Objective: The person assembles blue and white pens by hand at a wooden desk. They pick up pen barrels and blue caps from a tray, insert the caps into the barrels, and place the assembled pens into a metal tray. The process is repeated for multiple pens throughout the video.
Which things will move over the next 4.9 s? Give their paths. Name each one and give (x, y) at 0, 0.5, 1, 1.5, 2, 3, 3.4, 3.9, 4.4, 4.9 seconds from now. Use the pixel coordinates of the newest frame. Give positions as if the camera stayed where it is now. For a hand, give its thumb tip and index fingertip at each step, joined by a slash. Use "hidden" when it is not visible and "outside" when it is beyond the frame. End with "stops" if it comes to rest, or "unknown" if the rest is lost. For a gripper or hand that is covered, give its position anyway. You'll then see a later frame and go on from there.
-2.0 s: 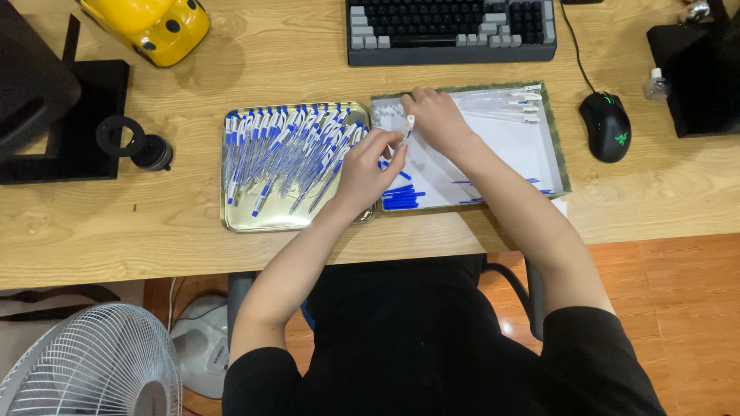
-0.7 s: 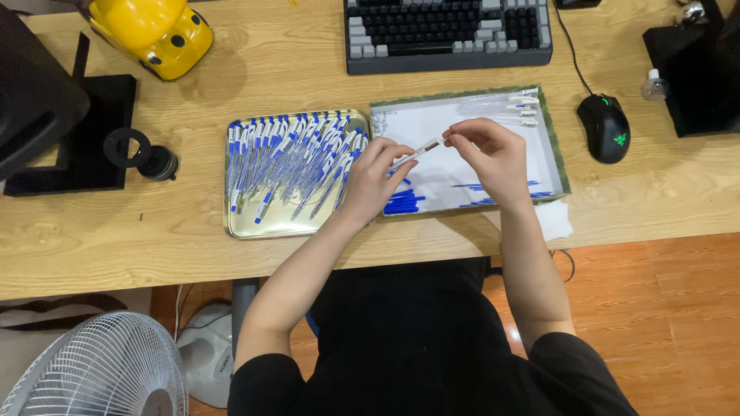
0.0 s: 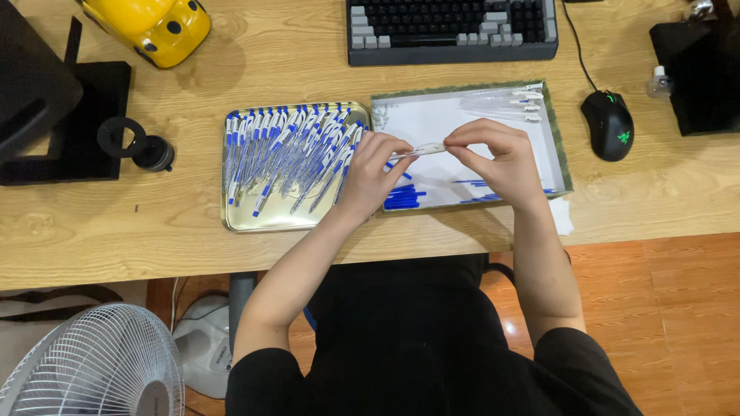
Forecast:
clear pen barrel with white clip: (408, 153) (409, 152) (412, 152) (393, 149) (391, 149) (375, 137) (378, 138) (379, 139) (386, 143) (394, 148)
thin blue ink refill: (471, 181) (471, 181) (470, 177) (494, 126) (469, 118) hidden hidden hidden hidden hidden
blue pen cap: (406, 174) (406, 174) (406, 174) (406, 174) (406, 174) (422, 155) (447, 110) (432, 117) (426, 132) (425, 138)
left hand: (413, 156)/(412, 149) (416, 155)/(410, 148) (417, 155)/(413, 148) (398, 152)/(392, 147) (395, 151)/(391, 147) (381, 139)/(377, 134) (383, 140)/(379, 137) (382, 140)/(380, 137) (388, 146)/(384, 142) (397, 151)/(398, 136)
right hand: (449, 146)/(447, 141) (479, 175)/(474, 171) (465, 175)/(472, 177) (536, 92)/(539, 90) (515, 99)/(521, 92) (425, 160)/(417, 148) (446, 112)/(466, 92) (436, 121)/(444, 107) (430, 134)/(428, 121) (432, 150)/(425, 130)

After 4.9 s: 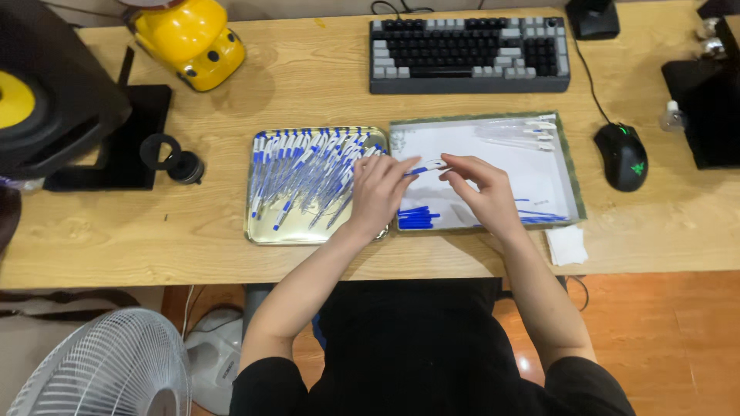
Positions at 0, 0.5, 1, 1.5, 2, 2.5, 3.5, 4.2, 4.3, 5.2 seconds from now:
clear pen barrel with white clip: (413, 172) (411, 172) (410, 175) (415, 180) (304, 152) hidden hidden hidden hidden hidden
clear pen barrel with white clip: hidden hidden hidden hidden hidden (515, 140) (383, 133) (384, 137) (385, 139) (403, 168)
left hand: (416, 175)/(418, 161) (416, 174)/(413, 151) (416, 175)/(417, 166) (419, 181)/(420, 165) (312, 168)/(306, 159) (381, 148)/(374, 136) (387, 138)/(385, 121) (390, 141)/(392, 128) (390, 143)/(392, 131) (418, 169)/(420, 159)
right hand: (449, 175)/(443, 156) (455, 178)/(451, 150) (467, 182)/(466, 144) (459, 188)/(449, 164) (489, 192)/(482, 171) (519, 156)/(519, 142) (406, 160)/(402, 147) (414, 175)/(412, 166) (423, 187)/(424, 179) (434, 167)/(430, 160)

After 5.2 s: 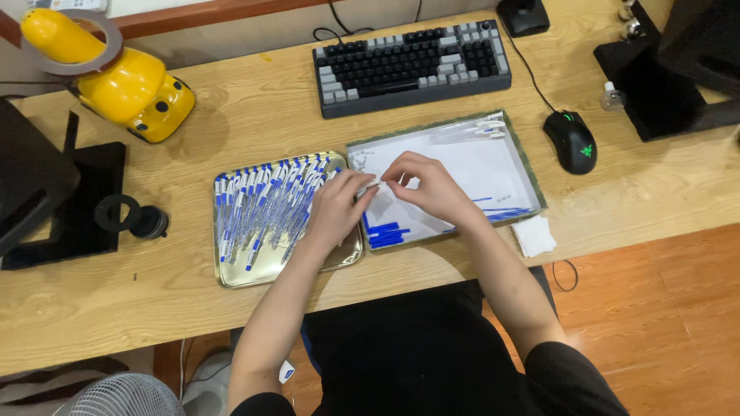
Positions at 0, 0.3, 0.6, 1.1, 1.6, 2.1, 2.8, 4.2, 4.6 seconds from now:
thin blue ink refill: (480, 200) (480, 200) (480, 200) (480, 200) (480, 200) (438, 207) (386, 191) hidden hidden
right hand: (389, 187)/(384, 181) (376, 181)/(372, 175) (383, 178)/(379, 173) (381, 179)/(377, 176) (409, 169)/(399, 153) (446, 205)/(445, 204) (401, 190)/(398, 187) (391, 225)/(392, 220) (393, 226)/(391, 217)

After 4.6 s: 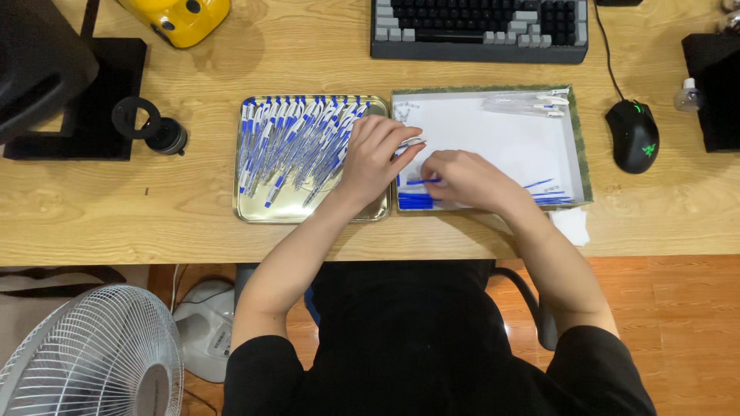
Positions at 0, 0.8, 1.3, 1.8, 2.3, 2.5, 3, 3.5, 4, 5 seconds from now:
clear pen barrel with white clip: (401, 146) (407, 149) (412, 150) (419, 150) (410, 151) (410, 151) (409, 149) (411, 150) (412, 153) (411, 160)
blue pen cap: (424, 181) (449, 142) (450, 142) (454, 143) (453, 143) (452, 143) (445, 145) (443, 148) (449, 146) (434, 152)
left hand: (420, 143)/(420, 131) (425, 148)/(427, 137) (428, 147)/(432, 137) (433, 149)/(435, 140) (428, 148)/(431, 136) (427, 147)/(429, 137) (427, 147)/(429, 138) (426, 148)/(430, 139) (429, 152)/(432, 141) (433, 155)/(438, 146)
right hand: (429, 188)/(428, 179) (450, 144)/(446, 140) (452, 139)/(445, 138) (450, 141)/(445, 141) (454, 144)/(464, 133) (452, 139)/(460, 131) (447, 144)/(447, 133) (447, 148)/(440, 136) (446, 148)/(457, 140) (437, 152)/(436, 147)

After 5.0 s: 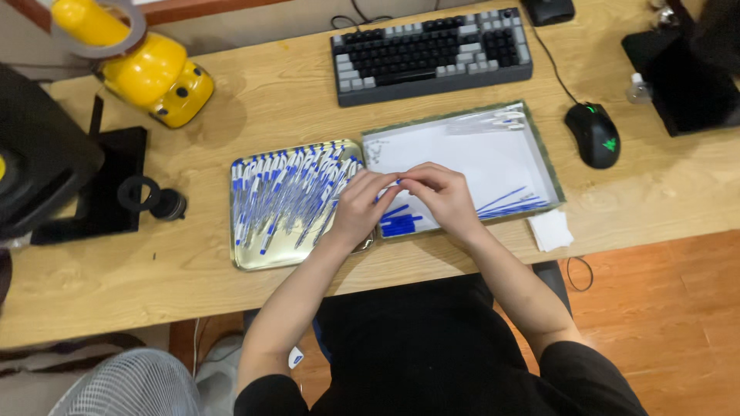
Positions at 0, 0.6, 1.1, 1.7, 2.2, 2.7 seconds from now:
clear pen barrel with white clip: (380, 192) (374, 188) (382, 186) (393, 189) (398, 193) (397, 216)
left hand: (400, 184)/(401, 176) (392, 182)/(386, 156) (398, 184)/(397, 171) (406, 190)/(406, 163) (412, 195)/(409, 167) (386, 222)/(385, 211)
right hand: (404, 181)/(401, 177) (409, 180)/(401, 189) (427, 172)/(409, 172) (441, 169)/(422, 165) (409, 194)/(410, 181) (422, 217)/(426, 206)

